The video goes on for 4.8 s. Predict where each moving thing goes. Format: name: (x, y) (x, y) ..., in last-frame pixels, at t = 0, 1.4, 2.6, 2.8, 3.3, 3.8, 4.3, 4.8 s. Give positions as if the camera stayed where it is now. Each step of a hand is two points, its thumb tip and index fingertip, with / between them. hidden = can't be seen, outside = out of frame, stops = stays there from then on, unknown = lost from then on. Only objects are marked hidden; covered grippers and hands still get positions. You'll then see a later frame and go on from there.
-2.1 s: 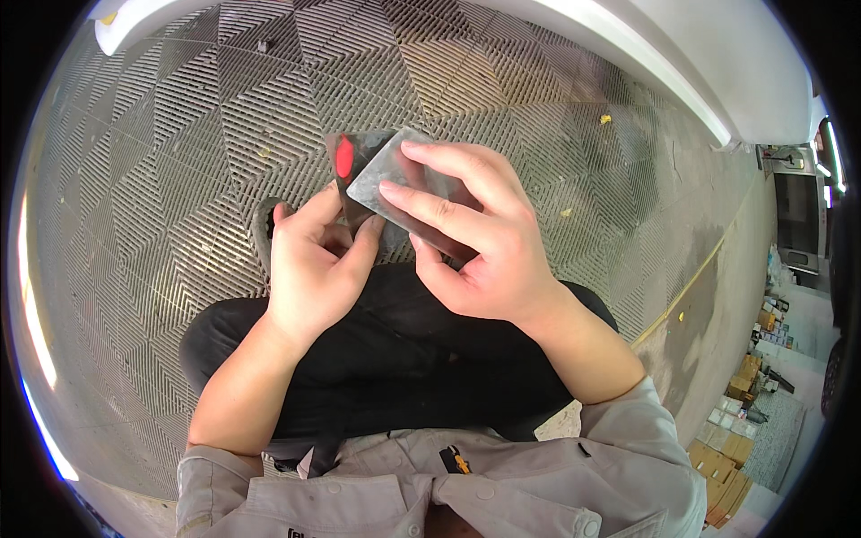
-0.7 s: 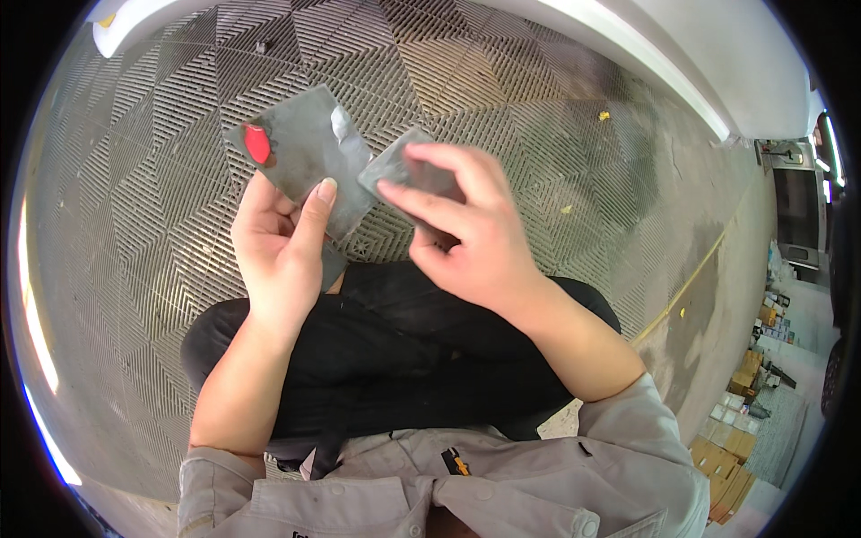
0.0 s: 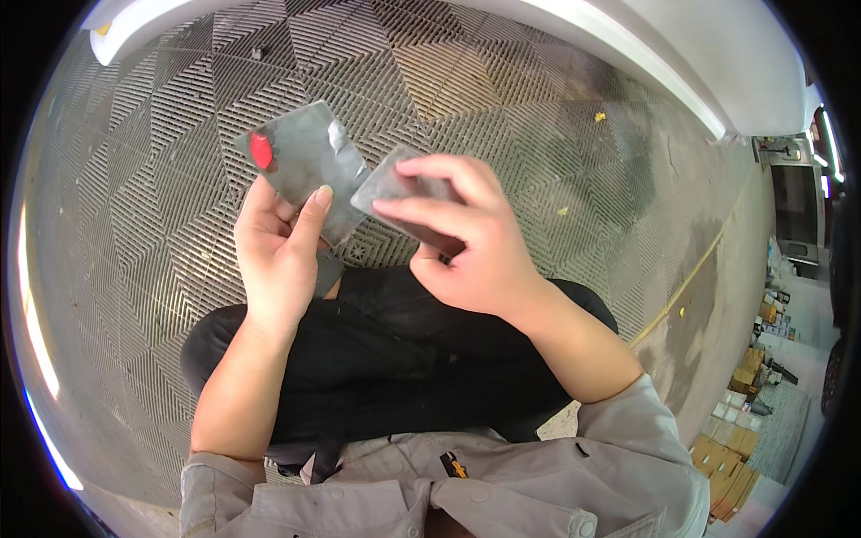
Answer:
metal scraper with red hardener blob: (309, 164) (311, 170) (289, 158) (287, 158) (314, 172) (315, 164) (303, 165) (306, 167)
plain metal putty scraper: (413, 199) (424, 196) (434, 195) (400, 227) (411, 203) (420, 181) (436, 181) (409, 205)
left hand: (320, 192)/(310, 160) (313, 185)/(306, 156) (291, 172)/(283, 144) (297, 178)/(288, 149) (320, 190)/(314, 154) (328, 196)/(313, 157) (306, 181)/(295, 149) (314, 186)/(301, 153)
right hand: (432, 236)/(383, 205) (425, 234)/(389, 187) (455, 175)/(425, 171) (411, 214)/(404, 228) (411, 238)/(386, 186) (421, 220)/(396, 177) (420, 213)/(416, 162) (399, 253)/(386, 193)

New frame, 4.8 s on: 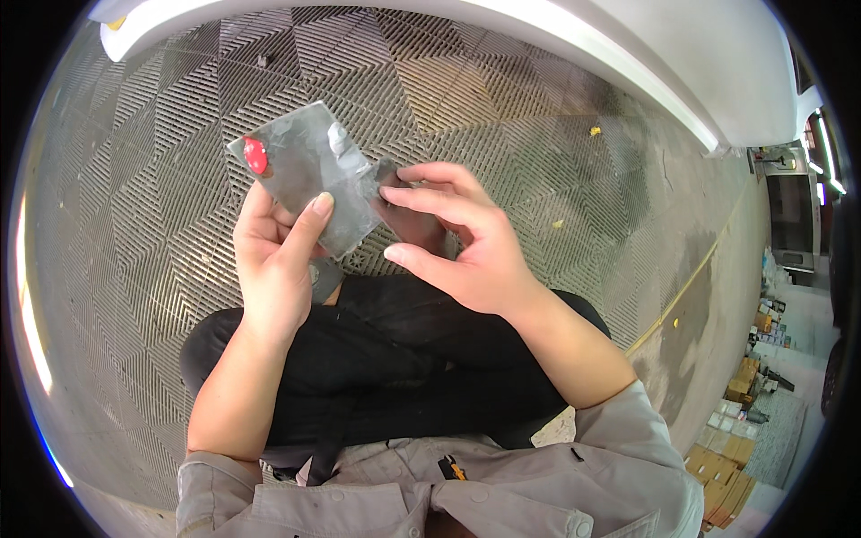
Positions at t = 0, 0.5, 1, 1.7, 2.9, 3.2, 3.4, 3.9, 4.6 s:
metal scraper with red hardener blob: (312, 175) (311, 171) (308, 170) (305, 170) (309, 173) (302, 170) (299, 169) (294, 168) (319, 178)
plain metal putty scraper: (410, 215) (410, 215) (431, 188) (434, 190) (411, 215) (428, 205) (427, 204) (441, 195) (442, 189)
left hand: (319, 194)/(307, 162) (321, 200)/(307, 163) (313, 196)/(301, 158) (311, 190)/(300, 158) (314, 196)/(303, 159) (306, 189)/(297, 156) (304, 189)/(296, 156) (296, 186)/(283, 153) (323, 201)/(314, 165)
right hand: (399, 261)/(389, 203) (404, 254)/(388, 209) (415, 226)/(417, 174) (421, 225)/(420, 183) (401, 255)/(396, 202) (415, 234)/(417, 191) (415, 229)/(415, 187) (460, 171)/(431, 174) (454, 191)/(440, 168)

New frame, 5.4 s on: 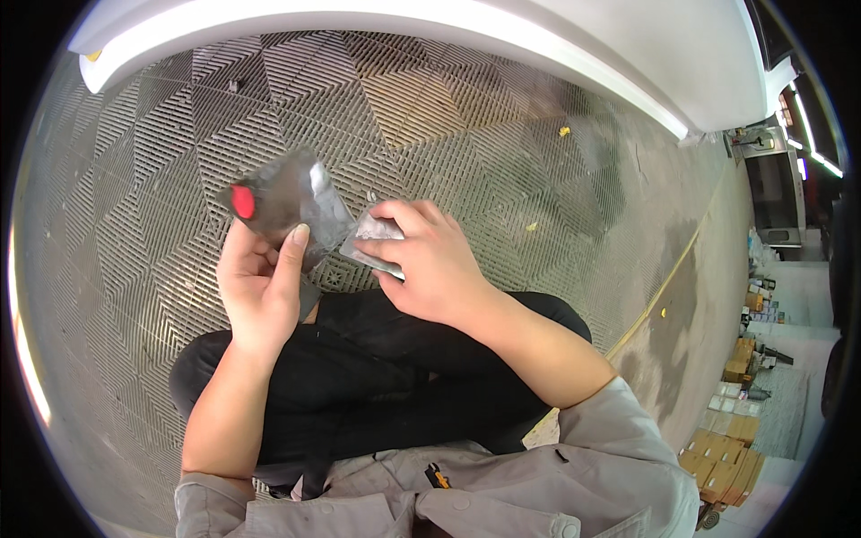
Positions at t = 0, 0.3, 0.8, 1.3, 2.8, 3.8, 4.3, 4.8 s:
metal scraper with red hardener blob: (292, 204) (254, 192) (279, 197) (255, 195) (267, 193) (274, 192) stops
plain metal putty scraper: (379, 242) (409, 203) (406, 200) (377, 220) (585, 43) (602, 64) (564, 61) (572, 50)
left hand: (298, 227)/(281, 190) (250, 201)/(246, 171) (283, 208)/(275, 181) (258, 212)/(239, 178) (269, 204)/(264, 184) (275, 203)/(270, 183) stops
right hand: (389, 271)/(366, 246) (391, 231)/(381, 189) (399, 230)/(380, 195) (383, 250)/(364, 213) (547, 55)/(583, 12) (566, 76)/(605, 35) (543, 84)/(568, 30) (542, 68)/(574, 20)

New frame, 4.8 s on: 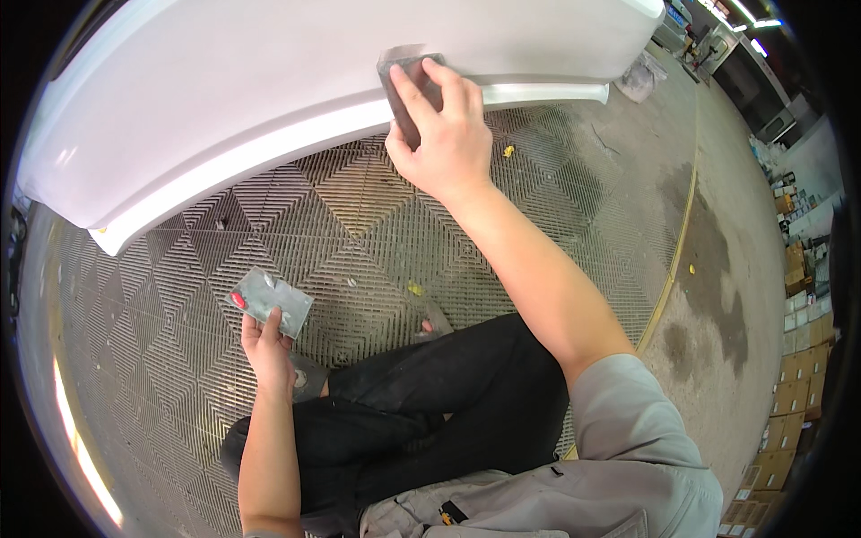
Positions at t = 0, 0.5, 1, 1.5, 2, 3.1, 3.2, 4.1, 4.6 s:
metal scraper with red hardener blob: (272, 300) (272, 299) (274, 299) (272, 302) (269, 299) (264, 300) (267, 299) (250, 301) (254, 300)
plain metal putty scraper: (412, 98) (425, 81) (424, 88) (437, 100) (380, 124) (336, 268) (329, 280) (428, 91) (431, 88)
left hand: (273, 309)/(266, 293) (273, 308)/(264, 293) (274, 309)/(266, 293) (273, 309)/(265, 293) (272, 308)/(265, 292) (273, 317)/(260, 293) (277, 318)/(263, 297) (252, 308)/(246, 293) (256, 309)/(249, 293)
right hand: (402, 127)/(395, 76) (409, 113)/(405, 57) (411, 124)/(400, 69) (408, 118)/(426, 72) (359, 149)/(373, 99) (360, 298)/(311, 279) (355, 310)/(310, 296) (413, 120)/(401, 69) (413, 117)/(405, 68)

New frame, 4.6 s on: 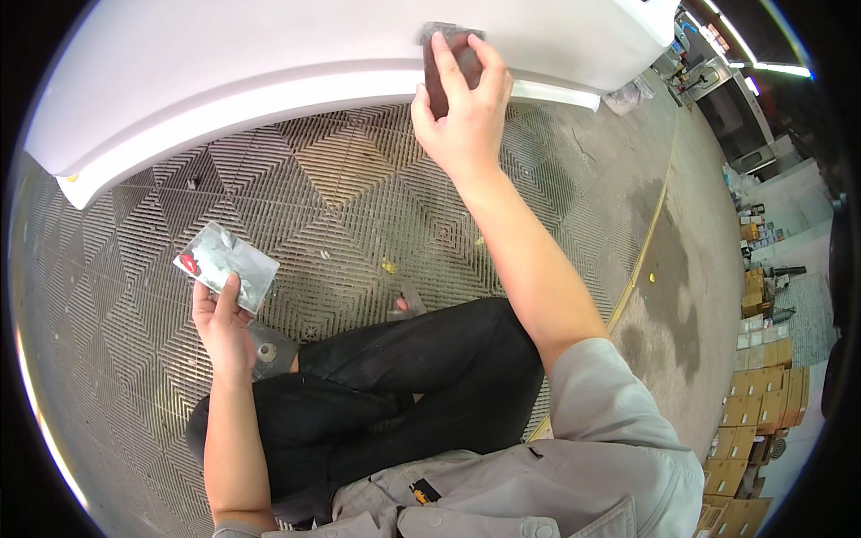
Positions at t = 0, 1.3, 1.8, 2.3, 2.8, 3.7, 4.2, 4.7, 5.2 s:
metal scraper with red hardener blob: (227, 266) (227, 267) (227, 267) (227, 268) (228, 267) (249, 267) (240, 264) (270, 264) (411, 208)
plain metal putty scraper: (451, 69) (437, 83) (450, 67) (460, 78) (434, 91) (321, 261) (353, 257) (328, 334) (453, 271)
left hand: (229, 276)/(222, 258) (228, 279)/(221, 258) (228, 277)/(223, 257) (228, 278)/(222, 259) (228, 277)/(222, 259) (248, 280)/(243, 255) (240, 280)/(241, 258) (259, 288)/(276, 273) (265, 279)/(266, 309)
right hand: (424, 93)/(431, 44) (421, 111)/(414, 58) (432, 93)/(436, 42) (441, 102)/(443, 51) (421, 117)/(418, 67) (336, 284)/(298, 244) (343, 274)/(324, 249) (316, 311)/(308, 314) (441, 248)/(446, 255)

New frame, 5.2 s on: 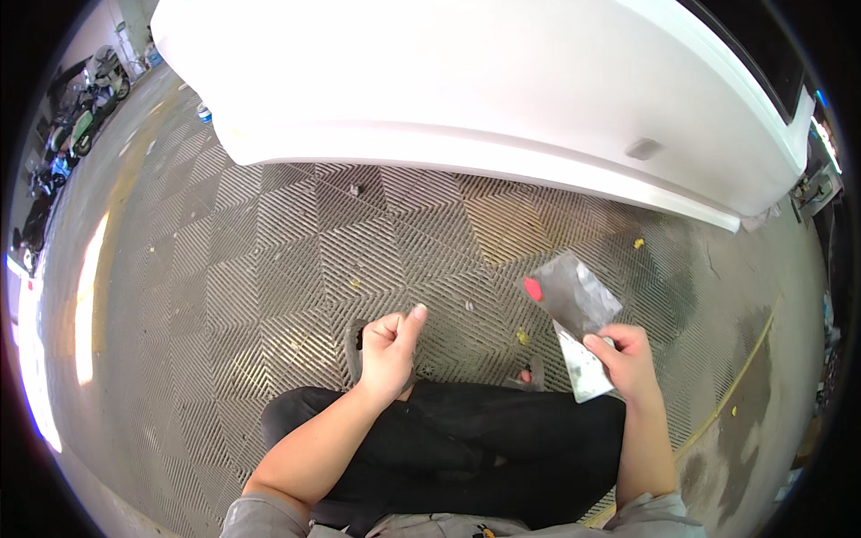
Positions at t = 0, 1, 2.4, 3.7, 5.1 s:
metal scraper with red hardener blob: (572, 295) (586, 279) (659, 365) (663, 430) hidden
plain metal putty scraper: (588, 363) (596, 342) (632, 397) (633, 442) hidden
left hand: (418, 311)/(409, 338) (458, 136)/(421, 64) (380, 177)/(408, 112) (617, 217)/(655, 204) (622, 190)/(641, 194)
right hand: (586, 340)/(586, 346) (597, 322)/(600, 330) (650, 388)/(643, 392) (648, 441)/(641, 445) unknown

